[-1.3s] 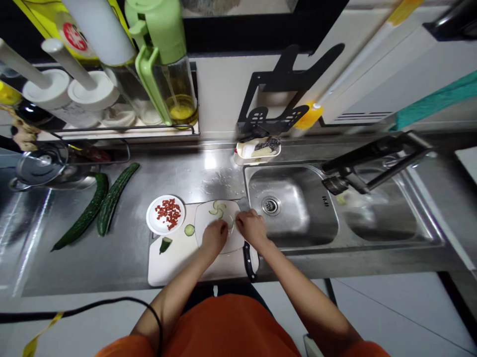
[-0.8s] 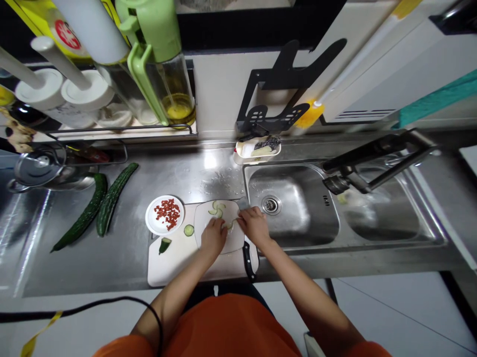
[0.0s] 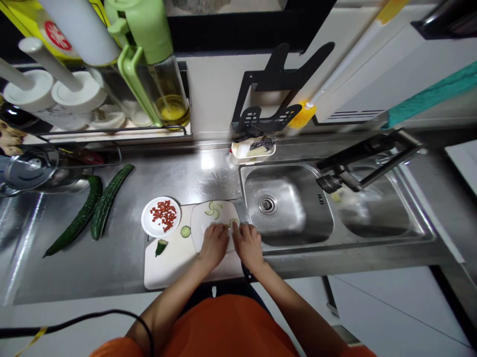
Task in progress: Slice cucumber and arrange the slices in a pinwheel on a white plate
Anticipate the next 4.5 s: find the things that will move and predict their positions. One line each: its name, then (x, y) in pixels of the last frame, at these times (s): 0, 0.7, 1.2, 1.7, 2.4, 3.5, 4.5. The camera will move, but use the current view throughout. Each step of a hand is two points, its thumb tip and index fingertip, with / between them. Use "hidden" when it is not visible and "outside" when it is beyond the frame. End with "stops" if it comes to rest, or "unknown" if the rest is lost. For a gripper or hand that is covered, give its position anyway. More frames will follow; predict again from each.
thin cucumber slice: (186, 231) (186, 231) (186, 231) (185, 232) (185, 232) (208, 239) (229, 224)
left hand: (227, 237)/(229, 228) (214, 236)/(219, 227) (182, 237)/(182, 229) stops
right hand: (236, 235)/(234, 222) (234, 236)/(233, 223) (224, 245)/(221, 234) (222, 249)/(219, 239) (218, 248)/(214, 241) (213, 244)/(210, 247) (238, 233)/(233, 230)

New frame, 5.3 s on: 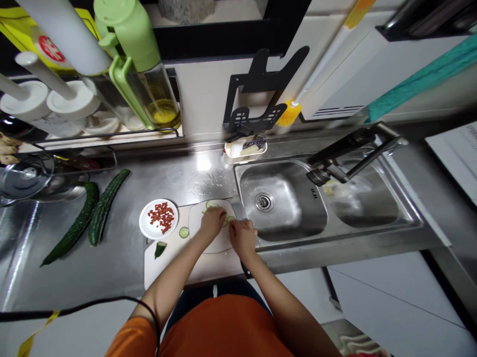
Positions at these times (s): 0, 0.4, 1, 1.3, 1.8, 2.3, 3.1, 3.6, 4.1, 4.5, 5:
thin cucumber slice: (184, 233) (184, 233) (184, 233) (184, 233) (184, 233) (184, 233) (192, 238) (205, 240) (213, 241) stops
left hand: (224, 216)/(227, 215) (224, 216)/(226, 213) (223, 216)/(225, 217) (196, 224)/(198, 221) (181, 237)/(179, 229) (182, 236)/(181, 229) (190, 241)/(191, 240) (203, 238)/(207, 242) (210, 238)/(210, 233) stops
right hand: (232, 227)/(230, 227) (232, 226)/(230, 227) (233, 227)/(230, 228) (232, 236)/(228, 235) (221, 245)/(218, 244) (220, 247)/(217, 246) (211, 243)/(205, 236) (212, 241)/(210, 242) (219, 244)/(215, 243) stops

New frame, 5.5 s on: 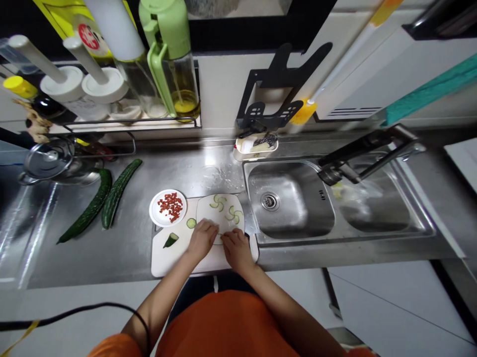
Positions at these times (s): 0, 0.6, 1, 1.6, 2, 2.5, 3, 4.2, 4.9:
thin cucumber slice: (191, 223) (191, 223) (191, 223) (191, 223) (192, 222) (193, 222) (192, 223) (214, 231) (218, 231)
left hand: (217, 231)/(220, 231) (217, 242)/(222, 234) (217, 242)/(222, 234) (194, 229)/(196, 225) (192, 227)/(192, 219) (191, 227)/(191, 221) (192, 227)/(192, 228) (212, 231)/(214, 225) (213, 235)/(216, 232)
right hand: (225, 241)/(220, 238) (227, 248)/(220, 240) (228, 247)/(221, 240) (230, 244)/(224, 239) (234, 243)/(229, 238) (241, 238)/(234, 234) (235, 235)/(228, 232) (218, 232)/(216, 232) (225, 229)/(222, 231)

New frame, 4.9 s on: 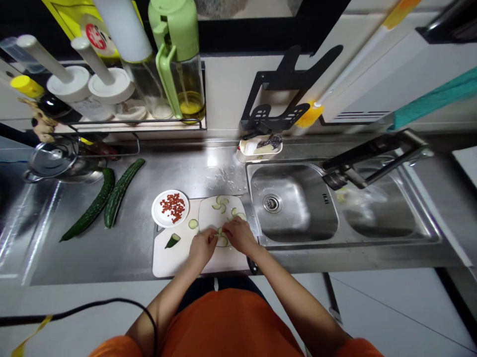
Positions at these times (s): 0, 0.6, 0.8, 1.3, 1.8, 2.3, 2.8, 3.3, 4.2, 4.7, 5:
thin cucumber slice: (193, 223) (193, 223) (193, 223) (193, 223) (193, 223) (193, 223) (194, 224) (195, 225) (208, 232) (208, 227) (207, 224)
left hand: (215, 237)/(218, 234) (218, 238)/(221, 238) (218, 239)/(221, 238) (217, 239)/(219, 240) (201, 232)/(204, 231) (192, 228)/(190, 221) (193, 228)/(191, 224) (195, 228)/(194, 223) (202, 226)/(206, 232) (204, 229)/(203, 224) (203, 225)/(202, 224)
right hand: (227, 231)/(225, 233) (227, 232)/(226, 234) (227, 232)/(226, 235) (228, 233)/(226, 235) (228, 234)/(226, 236) (228, 235)/(226, 237) (228, 237)/(225, 238) (227, 236)/(224, 238) (213, 235)/(212, 236) (216, 230)/(215, 230) (218, 224)/(216, 225)

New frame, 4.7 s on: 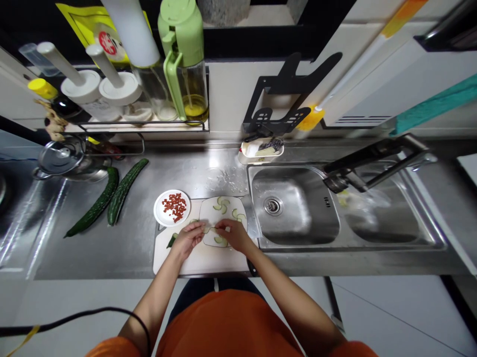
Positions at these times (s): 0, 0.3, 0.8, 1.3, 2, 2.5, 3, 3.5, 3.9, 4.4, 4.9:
thin cucumber slice: (194, 223) (194, 223) (194, 223) (194, 223) (194, 223) (194, 223) (194, 223) (195, 223) (196, 224) (195, 228) (204, 234)
left hand: (205, 228)/(204, 224) (204, 225)/(203, 224) (201, 222)/(203, 220) (200, 223)/(202, 219) (202, 224)/(202, 219) (192, 225)/(191, 218) (192, 227)/(190, 222) (193, 226)/(190, 220) (194, 227)/(193, 225) (194, 230)/(196, 227) (206, 234)/(205, 230)
right hand: (217, 230)/(216, 230) (219, 224)/(217, 225) (216, 218)/(214, 221) (215, 218)/(213, 219) (218, 227)/(212, 222) (219, 226)/(214, 223) (221, 229)/(216, 227) (221, 231)/(216, 229) (222, 233)/(216, 231) (217, 234)/(211, 231) (207, 233)/(206, 236)

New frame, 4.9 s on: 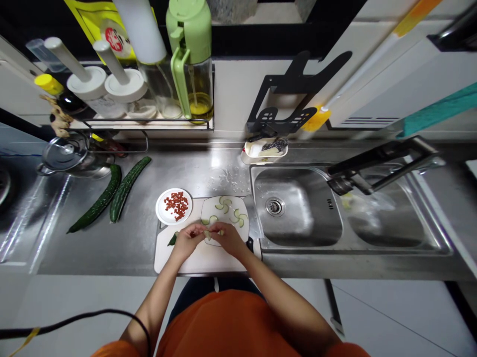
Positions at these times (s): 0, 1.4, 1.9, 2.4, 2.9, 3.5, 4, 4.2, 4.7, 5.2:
thin cucumber slice: (206, 233) (210, 222) stops
left hand: (208, 233)/(207, 230) (208, 220)/(207, 219) (208, 215)/(211, 215) (207, 216)/(210, 212) (207, 215)/(209, 216) (195, 214)/(198, 212) (177, 215)/(178, 214) stops
right hand: (209, 232)/(208, 235) (216, 229)/(213, 230) (216, 224)/(212, 225) (214, 223)/(213, 224) (215, 223)/(213, 223) (216, 227)/(214, 227) (221, 230)/(218, 229) stops

